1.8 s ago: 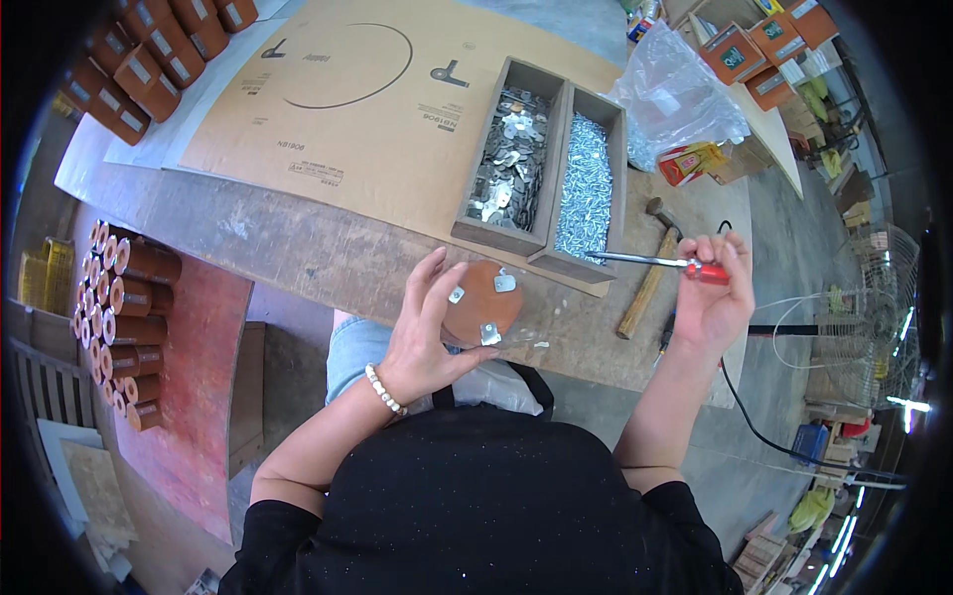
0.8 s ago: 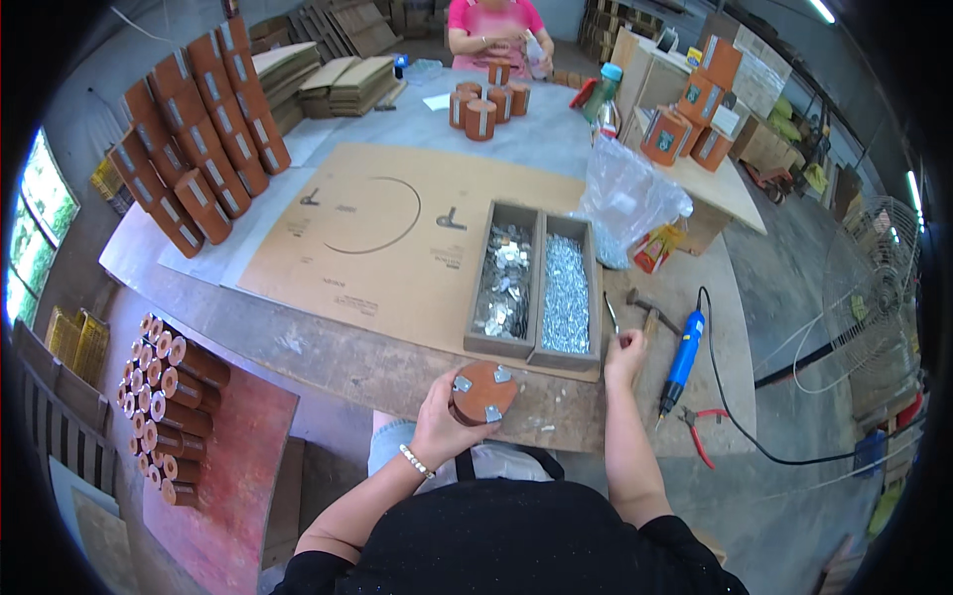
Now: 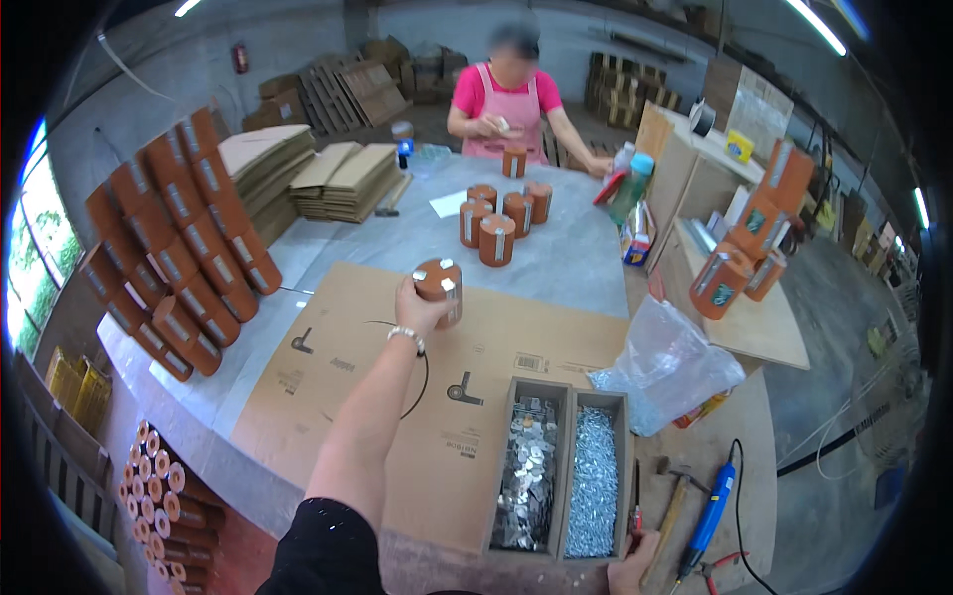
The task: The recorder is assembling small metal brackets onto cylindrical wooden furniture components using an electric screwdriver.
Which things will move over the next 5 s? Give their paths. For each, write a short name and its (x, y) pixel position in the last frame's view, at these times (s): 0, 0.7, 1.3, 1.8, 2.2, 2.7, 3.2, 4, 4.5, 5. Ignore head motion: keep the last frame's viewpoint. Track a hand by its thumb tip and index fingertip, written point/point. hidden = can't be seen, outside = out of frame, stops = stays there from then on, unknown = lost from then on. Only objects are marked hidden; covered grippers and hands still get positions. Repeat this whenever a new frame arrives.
wooden cylinder with three metal tabs: (439, 292) (460, 241) stops
stack of two wooden cylinders: (174, 178) (174, 178) (174, 178) (143, 208) (149, 202) (143, 203) (126, 205) (126, 245) (208, 322) (344, 415)
stack of two wooden cylinders: (205, 153) (205, 153) (205, 153) (205, 153) (195, 177) (195, 177) (198, 172) (200, 190) (298, 295) (424, 422)
left hand: (451, 303)/(420, 278) (456, 273)/(424, 248) (224, 359)/(193, 344) (172, 256)/(146, 247) (189, 245)/(154, 244) (183, 246)/(154, 247) (169, 264)/(142, 258) (186, 314)/(159, 301) (283, 399)/(261, 356) (365, 458)/(371, 427)
right hand: (631, 538)/(633, 535) (630, 587)/(637, 585) (658, 510)/(670, 506) (250, 268)/(261, 251) (205, 245)/(230, 217) (198, 248)/(227, 216) (192, 241)/(219, 217) (196, 277)/(223, 237) (312, 397)/(338, 351) (417, 473)/(428, 447)

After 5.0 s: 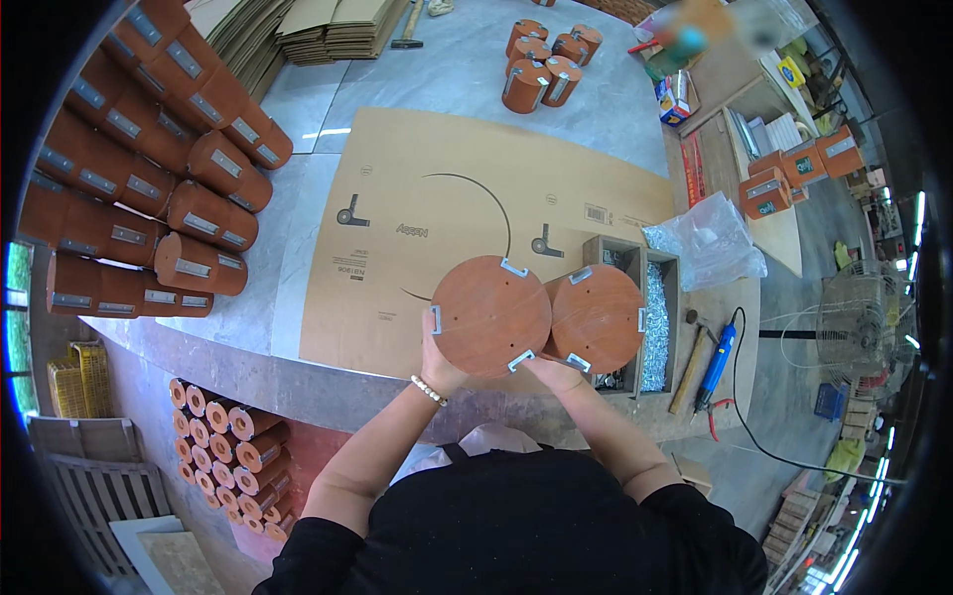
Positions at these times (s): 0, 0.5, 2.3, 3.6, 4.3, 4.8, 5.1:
stack of two wooden cylinders: (490, 317) (534, 344) (511, 335) stops
stack of two wooden cylinders: (594, 318) (637, 330) (604, 341) stops
wooden cylinder with metal strips: hidden hidden (171, 101) hidden (526, 380) stops
wooden cylinder with metal strips: hidden hidden (163, 3) (547, 412) (499, 405) (537, 412) (529, 386)
left hand: (482, 340)/(464, 300) (517, 355)/(485, 302) unknown
right hand: (527, 340)/(522, 309) (537, 364)/(536, 332) (196, 136)/(231, 80) (467, 412)/(502, 365) (498, 396)/(518, 351) (603, 420)/(601, 410) (622, 411)/(626, 403)

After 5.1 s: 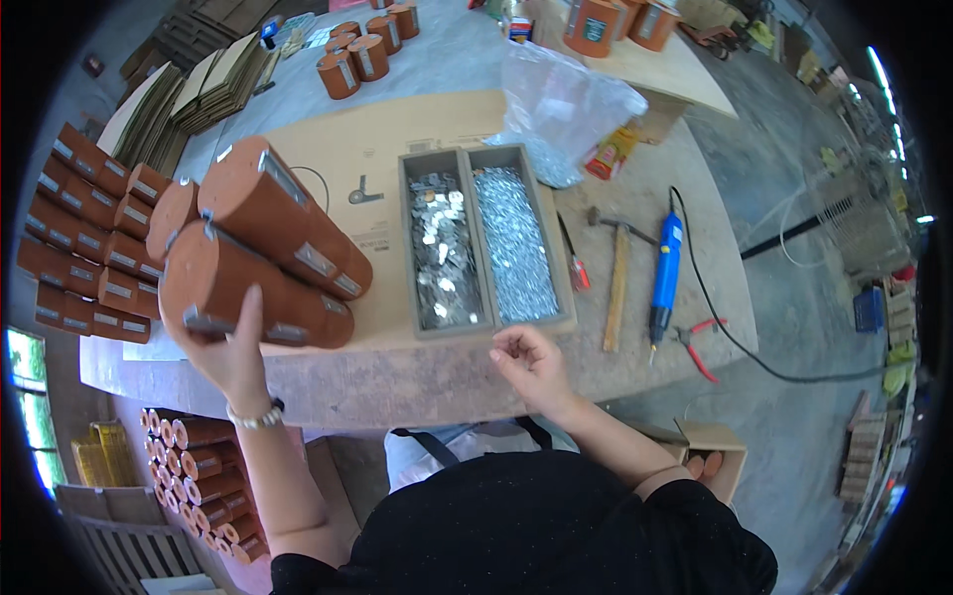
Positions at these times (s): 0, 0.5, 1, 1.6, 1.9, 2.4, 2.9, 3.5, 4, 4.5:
wooden cylinder with metal strips: (223, 283) (436, 389) (481, 372) (480, 377) (484, 378) (495, 378) (486, 386) (495, 386) stops
blue electric screwdriver: (666, 277) (666, 277) (666, 277) (666, 277) (666, 277) (666, 277) (664, 277) (677, 283) (757, 320) (762, 317)
left hand: (249, 288)/(171, 277) (469, 415)/(392, 367) (500, 399)/(446, 351) (507, 404)/(454, 359) (500, 409)/(459, 358) (487, 407)/(470, 360) (479, 410)/(462, 365) (476, 374)/(460, 311) (516, 294)/(516, 285) (533, 288)/(529, 280)
right hand: (493, 357)/(496, 344) (576, 358)/(582, 350) (572, 355)/(577, 352) (570, 362)/(575, 359) (573, 364)/(579, 363) (581, 357)/(584, 356) (664, 277)/(671, 273) (668, 278)/(672, 269) (766, 331)/(761, 263) (790, 323)/(789, 243)

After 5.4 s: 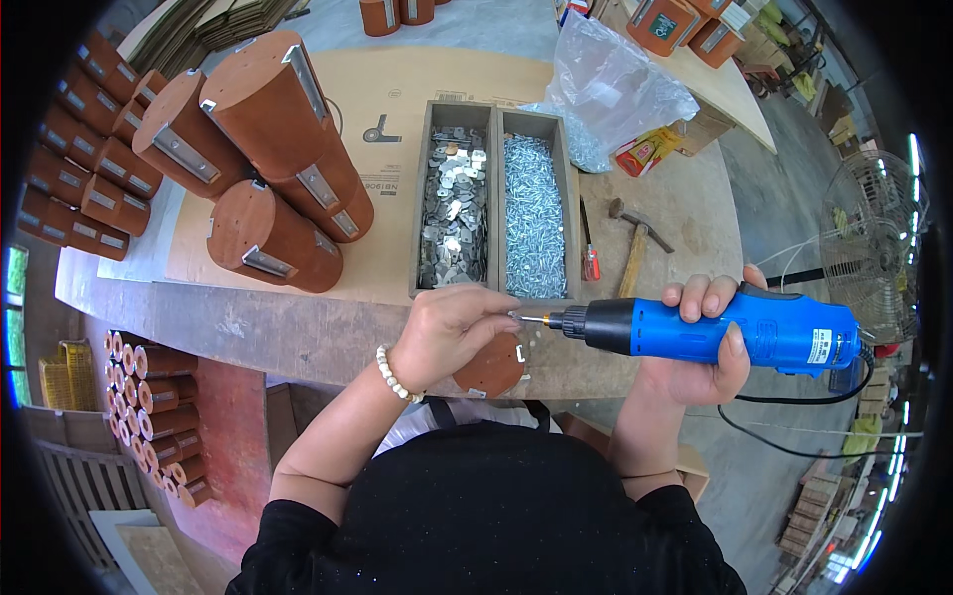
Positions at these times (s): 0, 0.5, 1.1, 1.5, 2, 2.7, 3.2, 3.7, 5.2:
blue electric screwdriver: (715, 329) (710, 329) (711, 378) (704, 391) (726, 349) (734, 368) (733, 368) (731, 378) hidden
small silver screw: (515, 317) (507, 325) (511, 344) (512, 350) (531, 310) (537, 327) (530, 335) (532, 345) hidden
small flat metal bracket: hidden hidden hidden hidden hidden hidden (459, 229) (460, 247) (481, 386)
left hand: (511, 326)/(510, 306) (509, 337)/(505, 317) (507, 353)/(508, 335) (511, 359)/(510, 348) (476, 240)/(475, 229) (447, 239)/(448, 230) (459, 236)/(457, 227) (452, 245)/(458, 231) (464, 397)/(483, 377)
right hand: (738, 341)/(753, 257) (733, 340)/(752, 252) (712, 411)/(775, 292) (678, 448)/(761, 338) (742, 384)/(792, 288) (754, 402)/(803, 305) (754, 402)/(797, 297) (753, 413)/(798, 311) unknown

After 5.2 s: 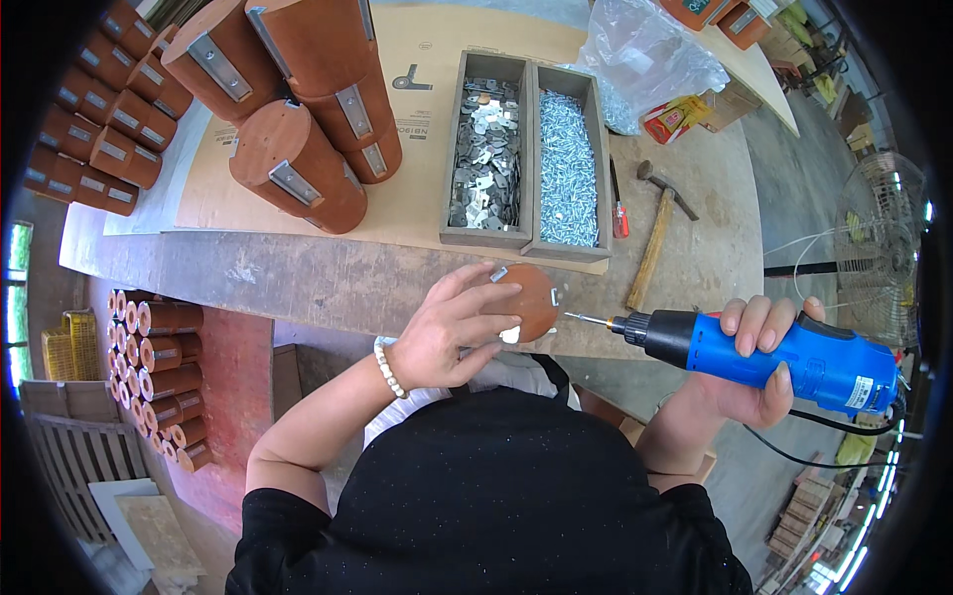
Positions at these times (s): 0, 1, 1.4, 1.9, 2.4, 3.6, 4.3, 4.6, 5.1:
blue electric screwdriver: hidden (722, 386) (714, 388) (717, 389) (718, 387) (697, 413) (695, 412) (696, 406) (696, 397)
small flat metal bracket: (509, 333) (527, 340) stops
left hand: (491, 345)/(514, 323) (519, 355)/(523, 323) (522, 353)/(530, 318) (520, 356)/(527, 327) (519, 359)/(527, 331) (520, 357)/(527, 328) (524, 350)/(530, 334) stops

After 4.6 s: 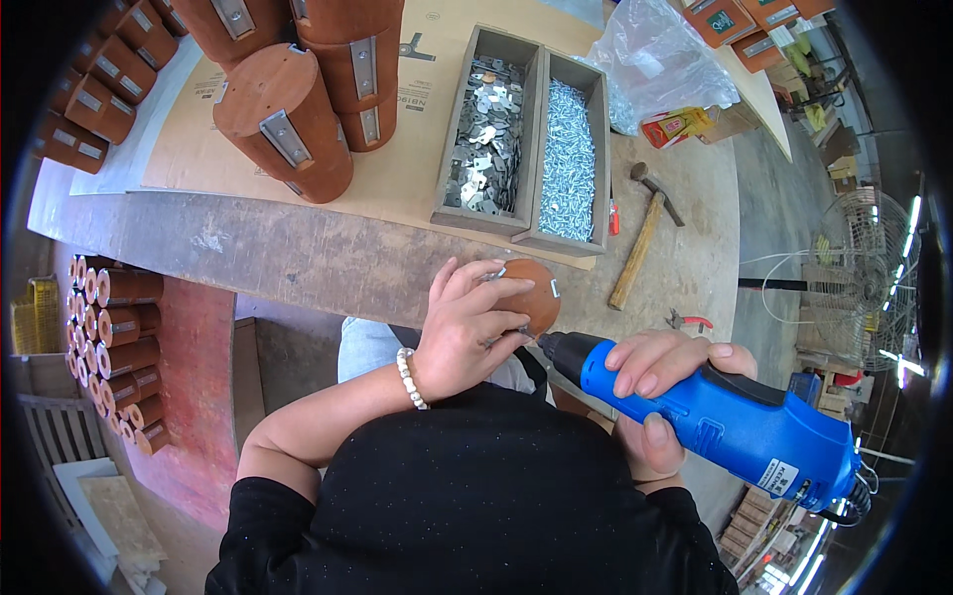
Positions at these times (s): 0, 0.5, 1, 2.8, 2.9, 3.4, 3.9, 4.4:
blue electric screwdriver: (712, 412) (713, 404) (718, 393) (700, 393) (702, 391) (701, 379) (690, 375) (735, 350)
right hand: (641, 422)/(744, 342) (633, 409)/(741, 323) (626, 395)/(732, 303) (615, 402)/(704, 328) (616, 400)/(704, 327) (609, 389)/(687, 307) (603, 383)/(675, 301) (715, 367)/(771, 276)

